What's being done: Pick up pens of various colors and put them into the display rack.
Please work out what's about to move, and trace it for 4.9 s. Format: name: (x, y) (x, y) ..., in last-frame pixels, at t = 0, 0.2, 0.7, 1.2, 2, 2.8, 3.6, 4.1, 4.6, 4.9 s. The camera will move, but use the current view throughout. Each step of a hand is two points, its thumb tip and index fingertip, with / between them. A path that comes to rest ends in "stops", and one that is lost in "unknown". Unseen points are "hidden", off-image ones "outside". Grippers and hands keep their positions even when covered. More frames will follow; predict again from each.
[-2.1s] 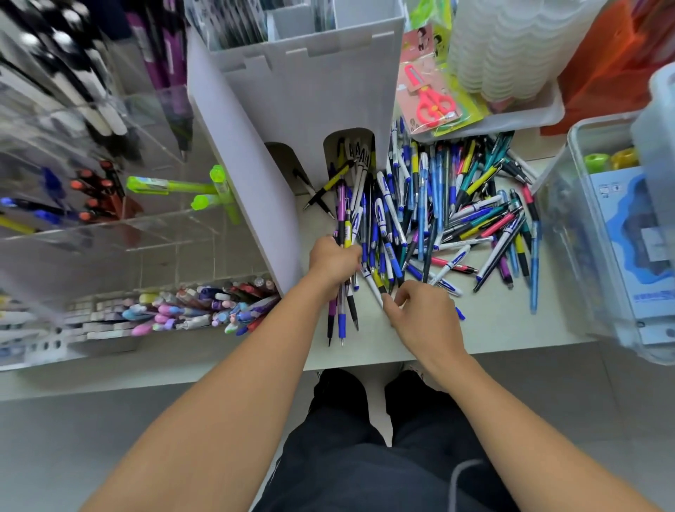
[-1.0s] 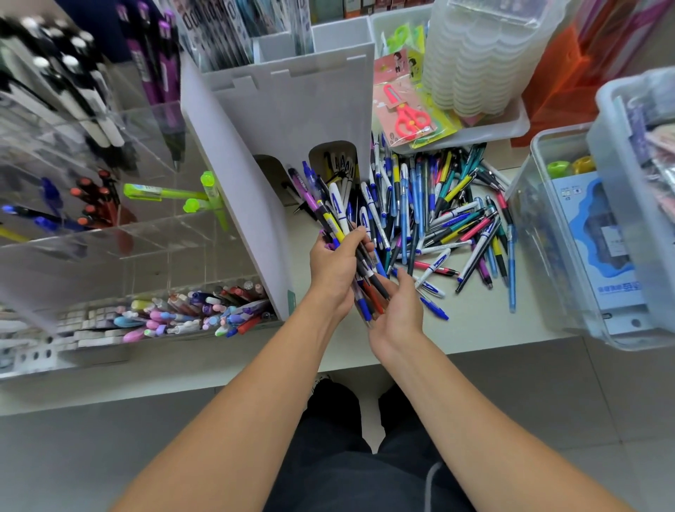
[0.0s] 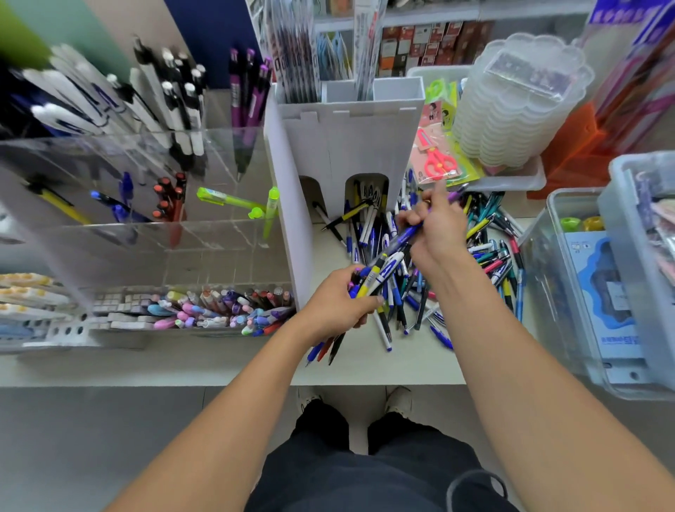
bunch of assorted pens: (364, 287) (353, 282) (198, 280) (93, 333) (74, 311) (46, 308) (62, 306) (30, 301) (67, 314) (143, 301)
dark purple pen: (438, 206) (471, 192) (284, 141) (60, 125) (87, 171) outside outside outside (64, 169) (212, 135)
clear blue pen: (392, 248) (380, 232) (225, 160) (4, 144) (74, 208) hidden hidden hidden hidden hidden
black pen: hidden hidden (230, 244) (84, 275) (56, 255) (37, 236) outside outside hidden hidden
white pen with black grip: hidden hidden hidden hidden hidden hidden (53, 265) (9, 251) (64, 244) (166, 196)
white pen with blue clip: hidden (372, 263) (215, 239) (73, 289) (50, 273) (23, 259) (30, 259) outside (69, 256) (141, 259)
yellow and black pen: (367, 283) (354, 280) (200, 265) (66, 308) (41, 285) (14, 280) (24, 277) outside (57, 274) (124, 261)
red pen: hidden hidden hidden (117, 377) (100, 355) (65, 364) (95, 358) (69, 352) (65, 385) (153, 359)
left hand: (382, 297)/(379, 286) (376, 289)/(372, 280) (239, 277)/(225, 264) (109, 296)/(103, 289) (81, 269)/(78, 261) (48, 259)/(71, 249) (60, 252)/(77, 242) (11, 243)/(33, 241) (81, 263)/(96, 258) (149, 241)/(159, 244)
right hand: (440, 181)/(425, 195) (442, 171)/(436, 190) (241, 132)/(236, 144) (14, 127)/(35, 143) (87, 190)/(104, 203) outside outside outside outside/(66, 225) (177, 140)/(179, 162)

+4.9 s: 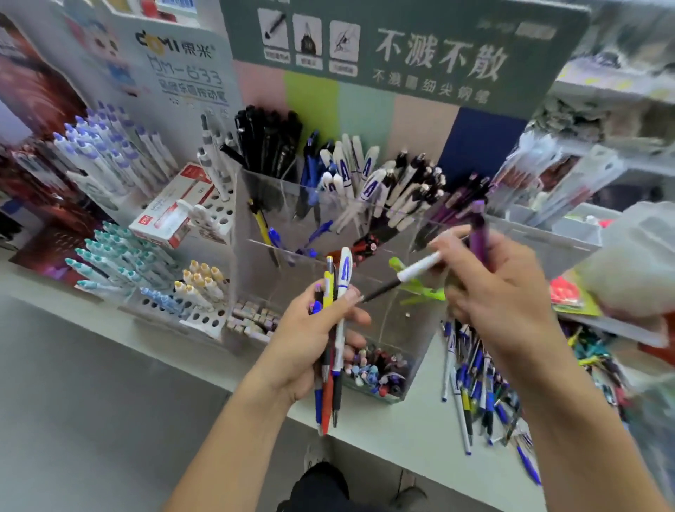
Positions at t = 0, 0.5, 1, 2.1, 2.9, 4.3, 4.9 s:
bunch of assorted pens: (331, 336) (343, 325) (347, 326) (310, 262) (250, 347) (323, 379) (281, 398)
dark purple pen: (478, 245) (442, 156) (418, 148) (371, 156) (361, 174) (383, 299) (420, 239)
white pen with black grip: (411, 271) (413, 198) (403, 200) hidden hidden hidden hidden
white pen with blue clip: (342, 301) (353, 284) (360, 282) (346, 188) hidden hidden hidden
yellow and black pen: (328, 298) (338, 285) (344, 284) (317, 216) (314, 219) (262, 227) (262, 227)
purple pen with black grip: hidden hidden hidden hidden (248, 295) (342, 327) (368, 271)
red pen: (327, 391) (338, 376) (340, 380) (312, 298) (250, 368) (320, 392) (281, 415)
left hand: (358, 291)/(355, 293) (365, 274)/(366, 268) (368, 271)/(380, 268) (334, 208)/(335, 191) (270, 268)/(280, 284) (388, 374)/(366, 312) (305, 335)/(304, 344)
right hand: (444, 237)/(436, 251) (407, 167)/(436, 173) (391, 180)/(432, 175) (354, 170)/(370, 182) (313, 180)/(321, 199) (346, 319)/(351, 322) (400, 253)/(388, 251)

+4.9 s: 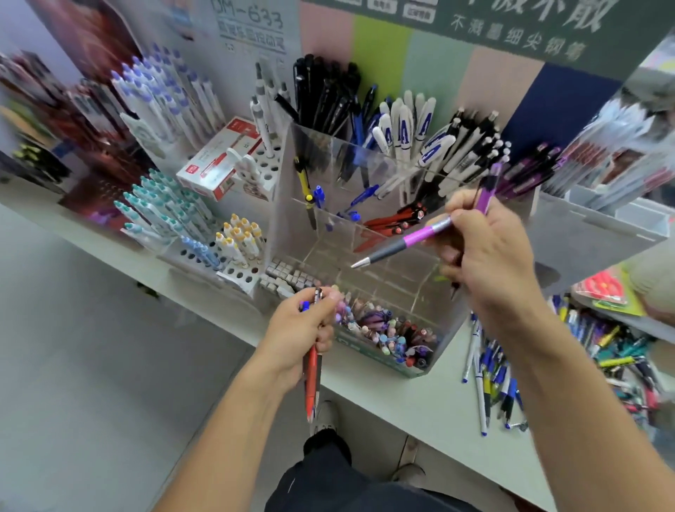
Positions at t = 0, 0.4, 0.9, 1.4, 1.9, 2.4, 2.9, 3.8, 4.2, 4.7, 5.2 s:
bunch of assorted pens: (313, 354) (385, 300) (416, 279) (413, 276) (419, 279) (376, 269) (296, 261) (294, 271) (330, 294) (342, 308) (355, 293)
dark purple pen: (480, 206) (649, 166) (572, 140) (543, 176) hidden hidden hidden hidden hidden hidden hidden
purple pen with black grip: (417, 236) (552, 197) (522, 178) (504, 185) hidden hidden hidden hidden hidden hidden hidden
clear blue pen: (307, 354) (376, 310) (414, 295) (412, 287) (423, 290) (388, 265) (454, 105) (333, 199) (345, 211) stops
red pen: (312, 369) (384, 300) (424, 283) (419, 273) (425, 272) (389, 276) (299, 256) (291, 291) (334, 289) (381, 279) (441, 249)
white pen with black grip: hidden hidden hidden hidden hidden hidden hidden hidden (335, 289) (347, 298) (356, 278)
purple pen with black grip: hidden hidden hidden hidden (413, 292) (373, 275) (293, 265) (315, 289) (325, 299) (336, 318) (352, 296)
left hand: (340, 297)/(339, 306) (407, 229)/(400, 246) (421, 210)/(414, 230) (412, 203)/(410, 223) (406, 208)/(415, 234) (338, 206)/(347, 234) (267, 167)/(297, 209) (317, 208)/(323, 188) (345, 257)/(367, 242) (363, 248)/(380, 251) (354, 256)/(369, 231)
right hand: (454, 221)/(444, 215) (610, 176)/(601, 153) (565, 121)/(556, 112) (543, 163)/(561, 151) (524, 178)/(520, 203) (417, 275)/(436, 303) (395, 127)/(403, 124) (349, 195)/(345, 182) (380, 242)/(373, 242) (436, 250)/(430, 247) (495, 220)/(494, 198)

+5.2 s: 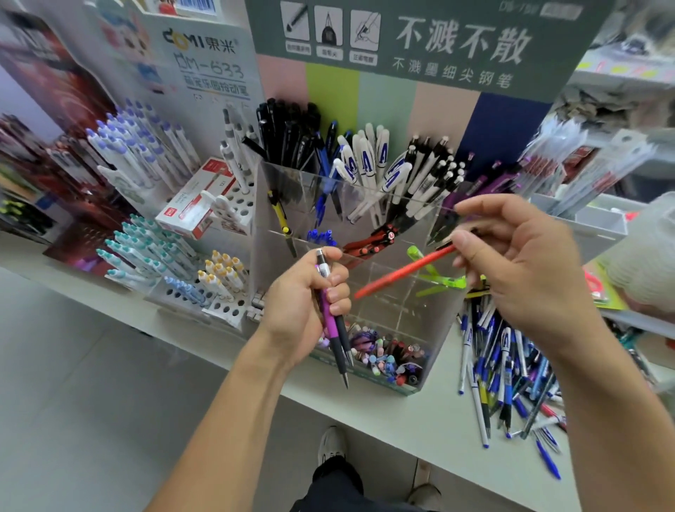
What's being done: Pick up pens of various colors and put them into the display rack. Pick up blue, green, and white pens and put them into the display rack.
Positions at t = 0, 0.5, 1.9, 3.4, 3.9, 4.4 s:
bunch of assorted pens: (333, 319) (315, 315) hidden hidden hidden hidden
red pen: (409, 269) (362, 245) hidden hidden hidden hidden
white pen with black grip: (333, 304) (318, 301) (483, 125) hidden hidden hidden
purple pen with black grip: (330, 322) (310, 320) (351, 289) (524, 179) hidden hidden
left hand: (329, 283)/(341, 257) (322, 261)/(324, 250) (362, 251)/(363, 252) (425, 254)/(419, 235) (538, 326)/(528, 324) (514, 372)/(458, 340)
right hand: (456, 238)/(452, 217) (371, 236)/(378, 225) (515, 101)/(515, 101) (569, 143)/(566, 148) (616, 289)/(604, 302) (520, 426)/(546, 449)

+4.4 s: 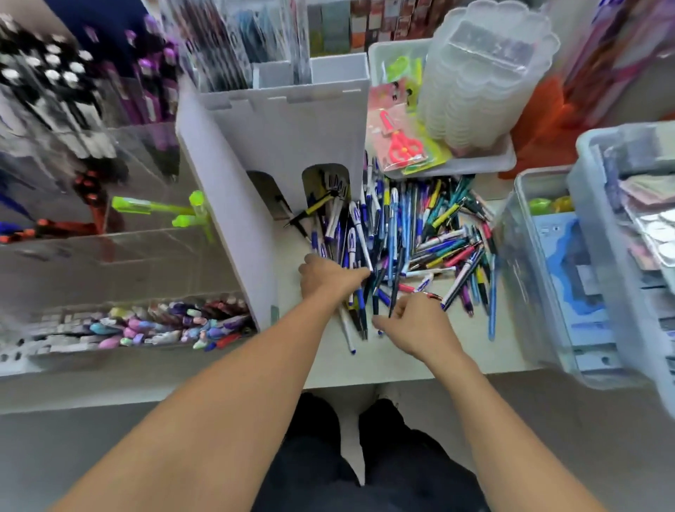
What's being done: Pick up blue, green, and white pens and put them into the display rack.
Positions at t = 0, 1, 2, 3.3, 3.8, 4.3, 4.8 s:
bunch of blue, green and white pens: (340, 269) (312, 296) (323, 307) (358, 288) (330, 238) (334, 216) (318, 247)
yellow and black pen: hidden hidden hidden hidden hidden (412, 294) (374, 260)
blue pen with black grip: hidden hidden hidden hidden hidden (402, 304) (366, 264)
left hand: (367, 268)/(314, 260) (330, 307)/(323, 304) (347, 326)/(341, 315) (383, 289)/(386, 294) (352, 230)/(352, 239) (365, 220)/(361, 228) (355, 250)/(354, 259)
right hand: (375, 320)/(398, 330) (337, 321)/(345, 331) (351, 243)/(345, 243) (367, 223)/(364, 224) (362, 289)/(360, 298) (413, 329)/(408, 343) (381, 295)/(373, 315)

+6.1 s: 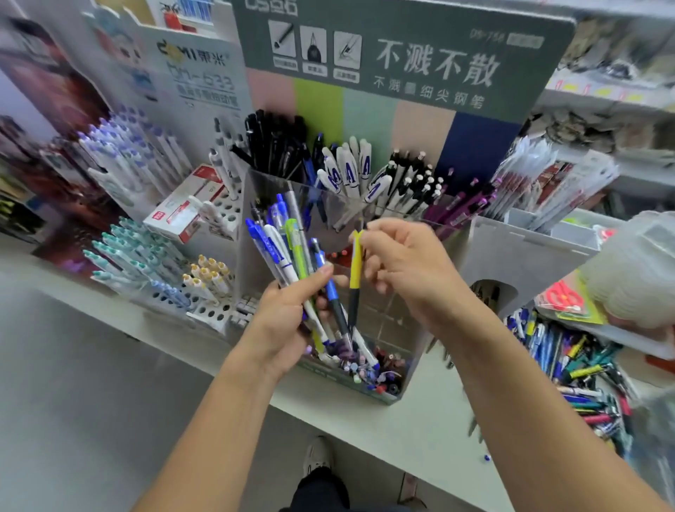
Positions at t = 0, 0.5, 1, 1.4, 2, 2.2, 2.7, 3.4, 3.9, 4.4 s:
bunch of blue, green and white pens: (301, 274) (218, 253) (221, 274) (279, 282) (324, 281) (345, 286) (364, 295) (289, 292) (276, 273) (298, 281)
yellow and black pen: (355, 277) (265, 214) (262, 229) (267, 231) (274, 234) (274, 234) (274, 234) hidden hidden hidden
blue pen with black grip: (330, 287) (254, 273) (251, 289) (307, 304) (446, 295) (444, 292) (446, 323) (396, 211) (308, 175) (306, 176)
left hand: (332, 270)/(338, 274) (252, 252)/(260, 260) (256, 273)/(265, 283) (314, 285)/(316, 292) (357, 299)/(364, 297) (375, 310)/(382, 302) (386, 320)/(388, 301) (326, 304)/(320, 293) (308, 275)/(305, 273) (329, 304)/(343, 278)
right hand: (364, 240)/(359, 257) (271, 198)/(266, 191) (274, 218)/(275, 214) (317, 254)/(318, 256) (408, 232)/(394, 220) (413, 230)/(392, 215) (403, 259)/(389, 254) (425, 156)/(427, 139) (300, 142)/(306, 118) (329, 186)/(337, 178)

